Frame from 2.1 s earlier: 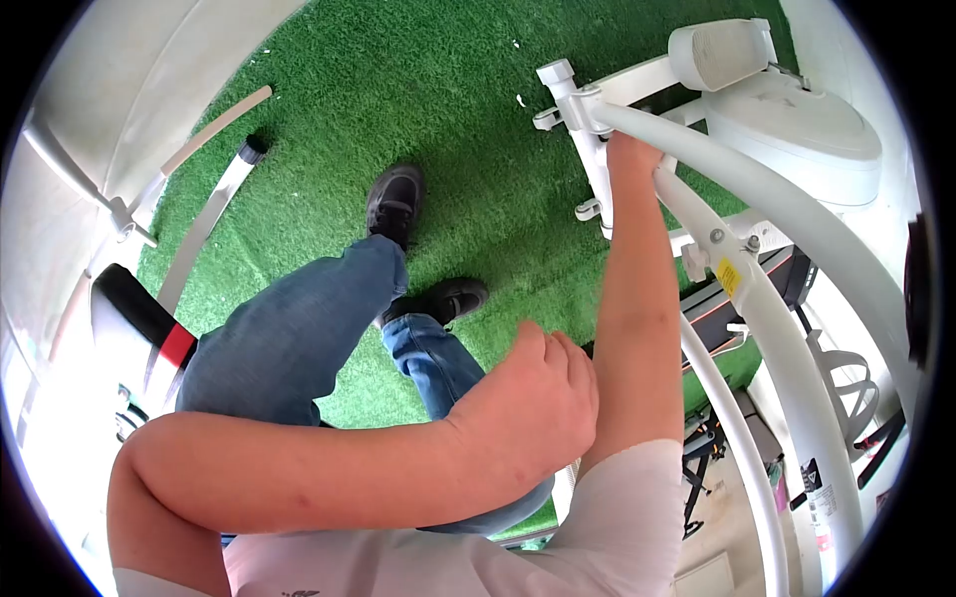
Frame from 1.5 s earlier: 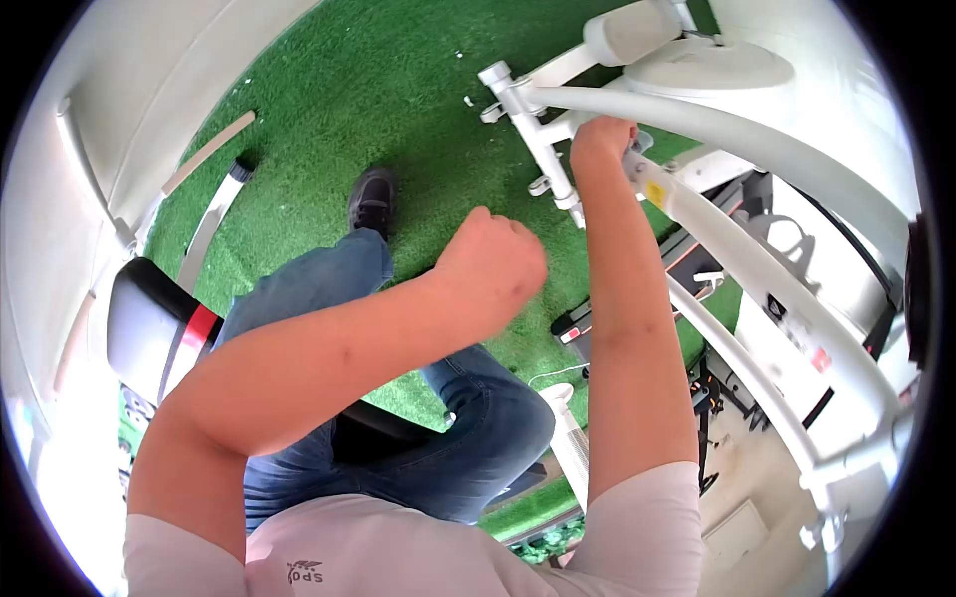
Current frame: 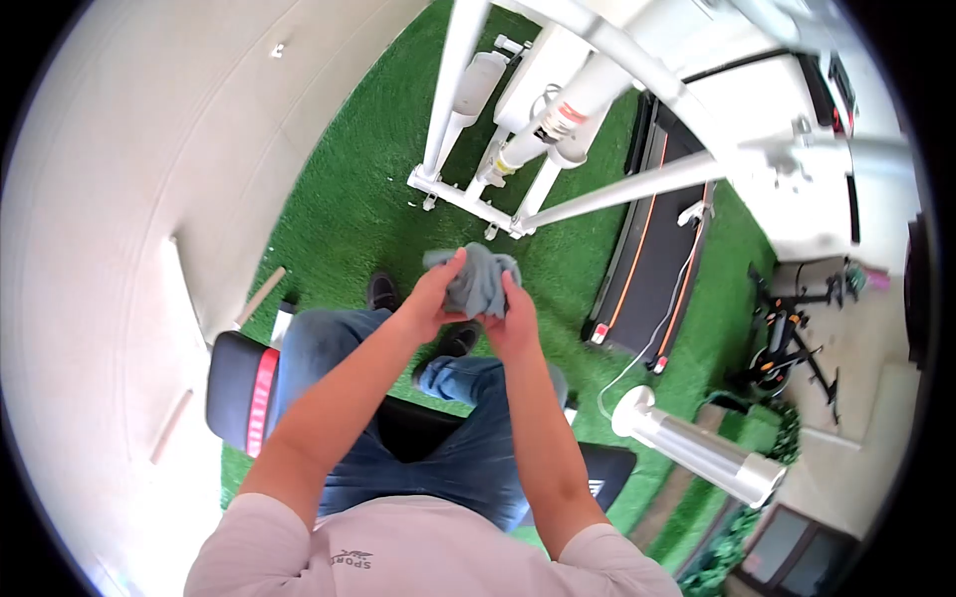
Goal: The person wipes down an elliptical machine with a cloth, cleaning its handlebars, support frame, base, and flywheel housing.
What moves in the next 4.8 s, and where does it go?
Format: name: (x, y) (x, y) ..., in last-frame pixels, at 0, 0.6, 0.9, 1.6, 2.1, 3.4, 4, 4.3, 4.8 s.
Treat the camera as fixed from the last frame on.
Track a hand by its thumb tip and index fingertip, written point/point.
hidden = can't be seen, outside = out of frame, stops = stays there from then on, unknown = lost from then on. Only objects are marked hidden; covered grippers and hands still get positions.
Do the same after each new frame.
blue-gray cleaning cloth: (476, 281) (542, 303) (587, 290) (532, 175) (572, 196) (595, 284) (586, 267) (620, 323) (778, 329)
white elliptical swing handlebar: (732, 161) (732, 161) (732, 161) (601, 169) (596, 160) (681, 90) (653, 69) (659, 22) (659, 22)
left hand: (462, 250)/(473, 266) (542, 299)/(535, 278) (590, 301)/(589, 259) (651, 181)/(642, 186) (647, 180)/(643, 180) (650, 184)/(645, 187) (647, 189)/(642, 186) (642, 233)/(613, 222) (787, 328)/(771, 312)
right hand: (509, 270)/(491, 263) (559, 304)/(557, 298) (585, 285)/(576, 277) (531, 191)/(528, 187) (572, 192)/(570, 197) (604, 284)/(598, 277) (593, 274)/(589, 265) (622, 324)/(617, 314) (782, 335)/(774, 324)

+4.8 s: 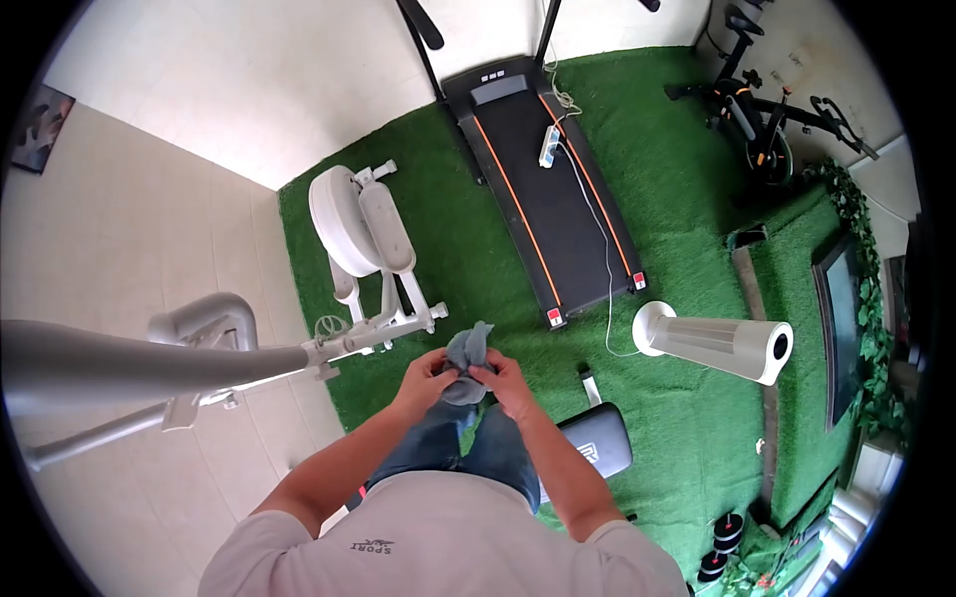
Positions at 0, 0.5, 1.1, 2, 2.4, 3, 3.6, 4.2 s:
blue-gray cleaning cloth: (468, 363) (476, 348) (470, 264) (366, 203) (324, 215) (301, 208) (257, 180) (268, 162)
left hand: (461, 367)/(460, 351) (470, 388)/(453, 352) (427, 255)/(433, 247) (323, 206)/(323, 205) (301, 227)/(298, 236) (297, 244)/(294, 257) (271, 228)/(274, 235) (265, 321)/(268, 348)
right hand: (471, 366)/(466, 359) (485, 336)/(481, 335) (509, 269)/(513, 265) (392, 198)/(383, 211) (322, 213)/(313, 235) (298, 219)/(285, 224) (251, 185)/(247, 192) (265, 169)/(264, 176)

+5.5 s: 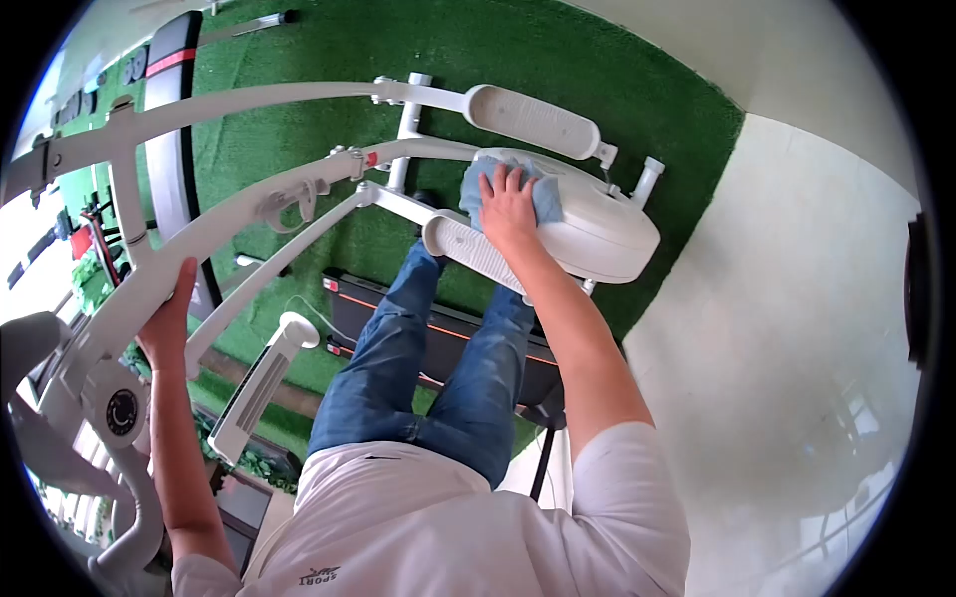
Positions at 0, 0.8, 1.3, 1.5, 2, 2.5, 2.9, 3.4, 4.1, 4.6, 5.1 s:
blue-gray cleaning cloth: (508, 193) (518, 193) (593, 193) (591, 216) (617, 210) (547, 222) (491, 172) (481, 168) (620, 250) (642, 253) (542, 254)
left hand: (186, 258)/(166, 261) (162, 300)/(143, 297) (158, 297)/(142, 296) (168, 279)/(147, 276) (165, 280)/(146, 274) (177, 264)/(159, 264) (168, 284)/(146, 282) (169, 274)/(147, 273) (160, 272)/(142, 265) (165, 271)/(151, 265) (180, 267)/(156, 258)
right hand: (487, 204)/(488, 173) (494, 166)/(499, 147) (583, 205)/(580, 196) (605, 232)/(602, 200) (602, 194)/(583, 190) (555, 241)/(533, 213) (468, 197)/(463, 169) (475, 211)/(472, 189) (652, 240)/(669, 232) (657, 260)/(644, 240) (565, 251)/(564, 221)

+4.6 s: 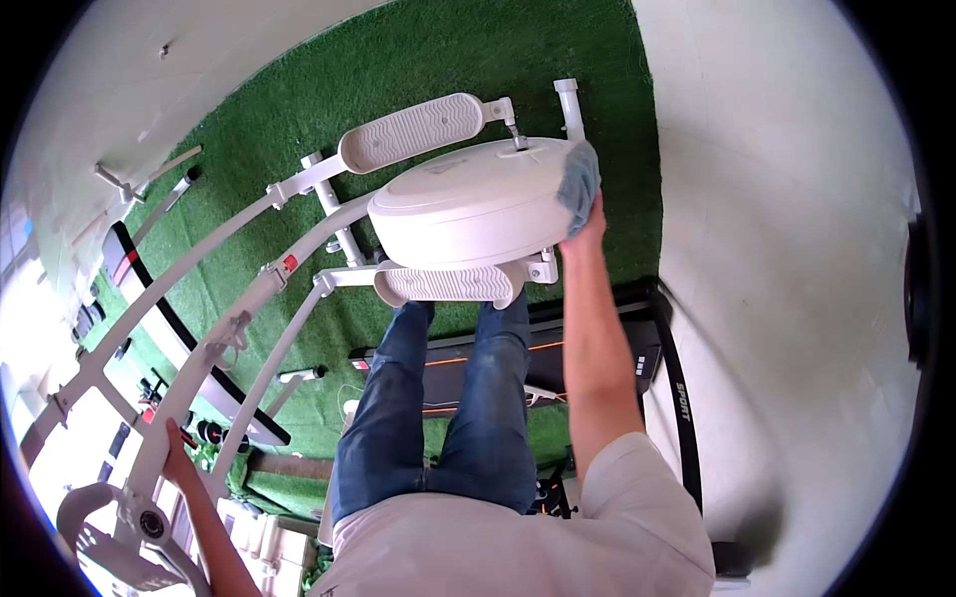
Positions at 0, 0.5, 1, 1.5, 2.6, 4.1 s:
blue-gray cleaning cloth: (578, 185) (452, 257) (395, 262) (565, 213) (539, 298) (594, 321)
white elliptical swing handlebar: (217, 478) (217, 478) (217, 478) (217, 478) (217, 478) (204, 549)
right hand: (597, 182)/(573, 170) (472, 241)/(454, 211) (438, 216)/(418, 201) (577, 191)/(573, 178) (590, 293)/(571, 274) (589, 299)/(581, 285)

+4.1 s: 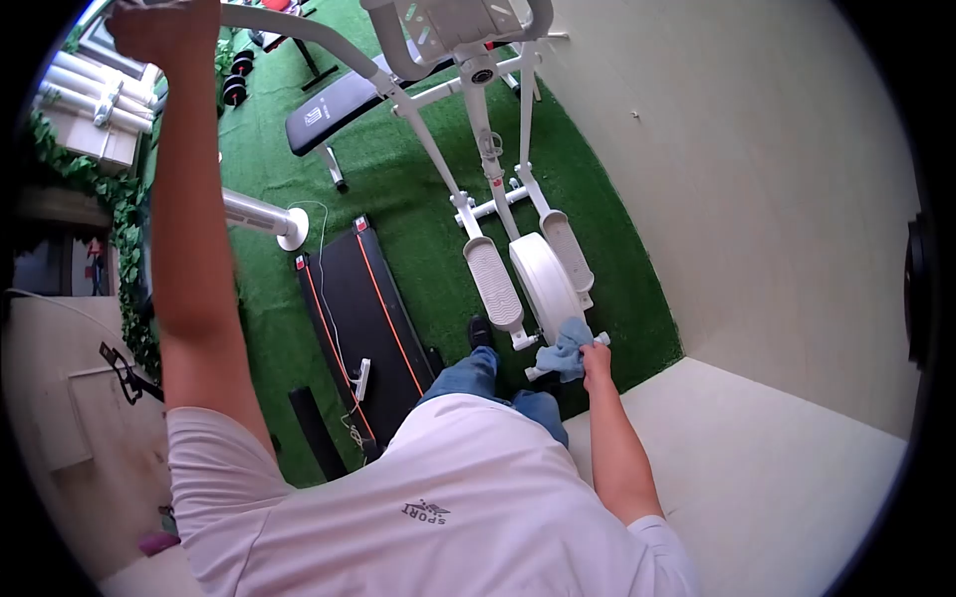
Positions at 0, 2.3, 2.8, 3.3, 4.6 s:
white elliptical swing handlebar: (373, 73) hidden (394, 99) hidden (388, 100)

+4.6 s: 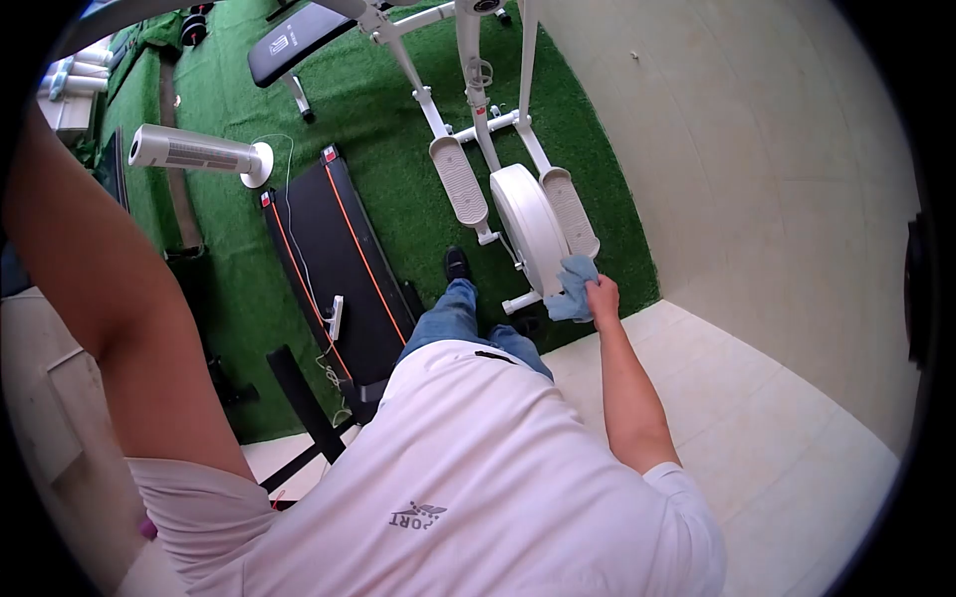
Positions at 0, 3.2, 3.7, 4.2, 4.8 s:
blue-gray cleaning cloth: (572, 288) hidden hidden (554, 207) (545, 205)
white elliptical swing handlebar: (369, 18) hidden (358, 36) stops

